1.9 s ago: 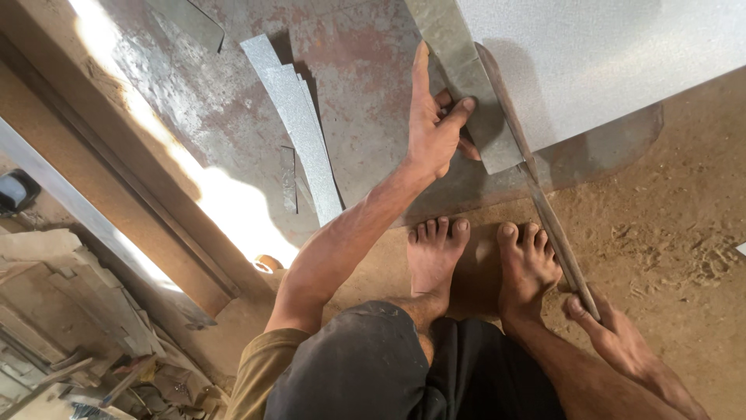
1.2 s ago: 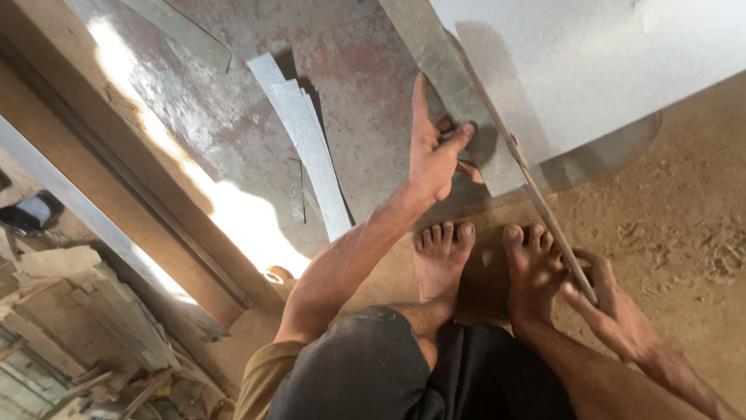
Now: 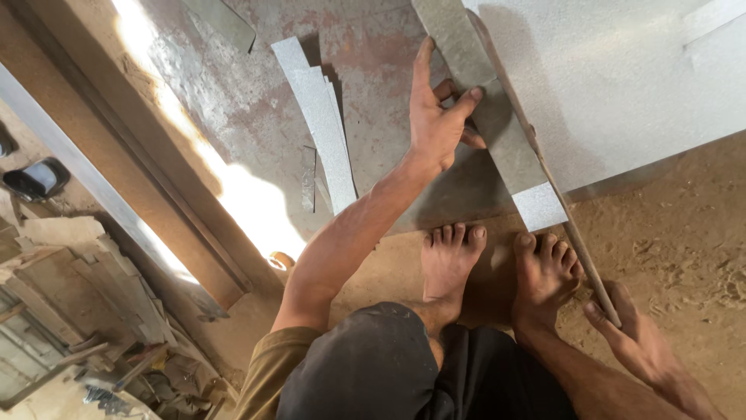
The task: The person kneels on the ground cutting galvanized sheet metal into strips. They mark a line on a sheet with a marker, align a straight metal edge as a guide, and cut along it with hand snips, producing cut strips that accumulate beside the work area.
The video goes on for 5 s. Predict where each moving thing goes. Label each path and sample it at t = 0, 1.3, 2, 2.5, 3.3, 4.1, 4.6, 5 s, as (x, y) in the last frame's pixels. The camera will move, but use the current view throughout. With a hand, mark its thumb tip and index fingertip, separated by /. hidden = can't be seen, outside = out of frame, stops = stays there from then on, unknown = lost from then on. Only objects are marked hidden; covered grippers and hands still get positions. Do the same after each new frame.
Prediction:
large metal hand snips: (541, 157) (503, 171) (575, 316) (575, 316) (575, 316) (538, 247) (557, 236) (561, 221)
dull gray metal guide strip: (476, 76) (340, 100) (331, 127) (432, 109) (446, 126) (515, 85) (514, 100) (513, 94)
large galvanized metal sheet: (618, 79) (638, 65) (596, 83) (611, 84) (614, 98) (671, 60) (670, 75) (660, 75)
shiny galvanized metal strip: (536, 203) (326, 151) (326, 142) stops
left hand: (476, 92)/(426, 38) (359, 148)/(321, 96) (345, 157)/(338, 145) (439, 155)/(403, 109) (459, 173)/(420, 121) (497, 58)/(493, 59) (499, 89)/(471, 45) (502, 89)/(462, 37)
right hand: (583, 305)/(593, 288) (566, 295)/(588, 293) (538, 219)/(537, 233) (482, 237)/(472, 195) (523, 227)/(530, 203) (525, 240)/(535, 248) (529, 241)/(549, 238) (539, 252)/(538, 242)

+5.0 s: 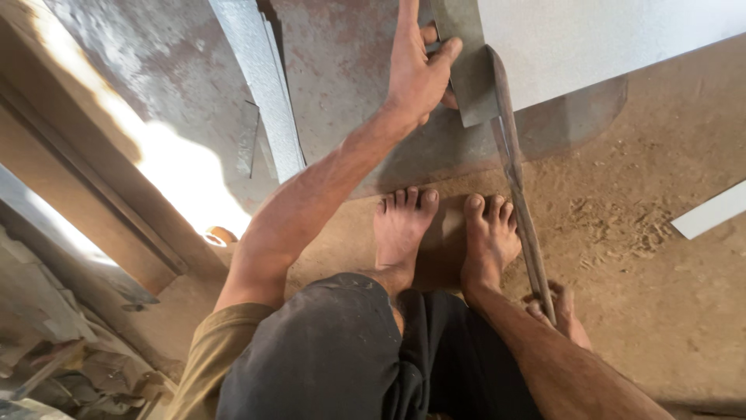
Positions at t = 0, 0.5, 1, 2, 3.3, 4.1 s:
large metal hand snips: (513, 169) (514, 165) (507, 157) (494, 143) (473, 102) (459, 128)
dull gray metal guide strip: (465, 49) (462, 43) (451, 42) (434, 26) (427, 38) (257, 56)
large galvanized metal sheet: (594, 41) (593, 47) (581, 47) (554, 59) (559, 54) (577, 47)
shiny galvanized metal strip: hidden hidden hidden (476, 155) (492, 194) (270, 109)
left hand: (454, 42)/outside (453, 61)/outside (452, 80)/(411, 12) (431, 47)/outside (441, 94)/(396, 33) (290, 128)/(248, 94)
right hand: (485, 215)/(484, 205) (483, 216)/(494, 202) (481, 207)/(484, 202) (477, 204)/(490, 209) (515, 243)/(524, 232) (576, 145)/(567, 161)

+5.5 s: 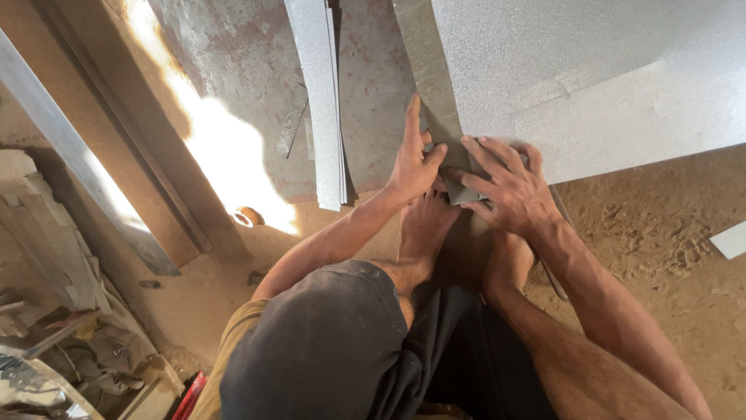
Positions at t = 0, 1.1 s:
large metal hand snips: (559, 208) (530, 201)
dull gray metal guide strip: (431, 82) (472, 52)
large galvanized metal sheet: (589, 79) (655, 54)
left hand: (443, 146)/(415, 92) (474, 100)/(441, 32)
right hand: (468, 209)/(464, 177) (544, 268)/(567, 259)

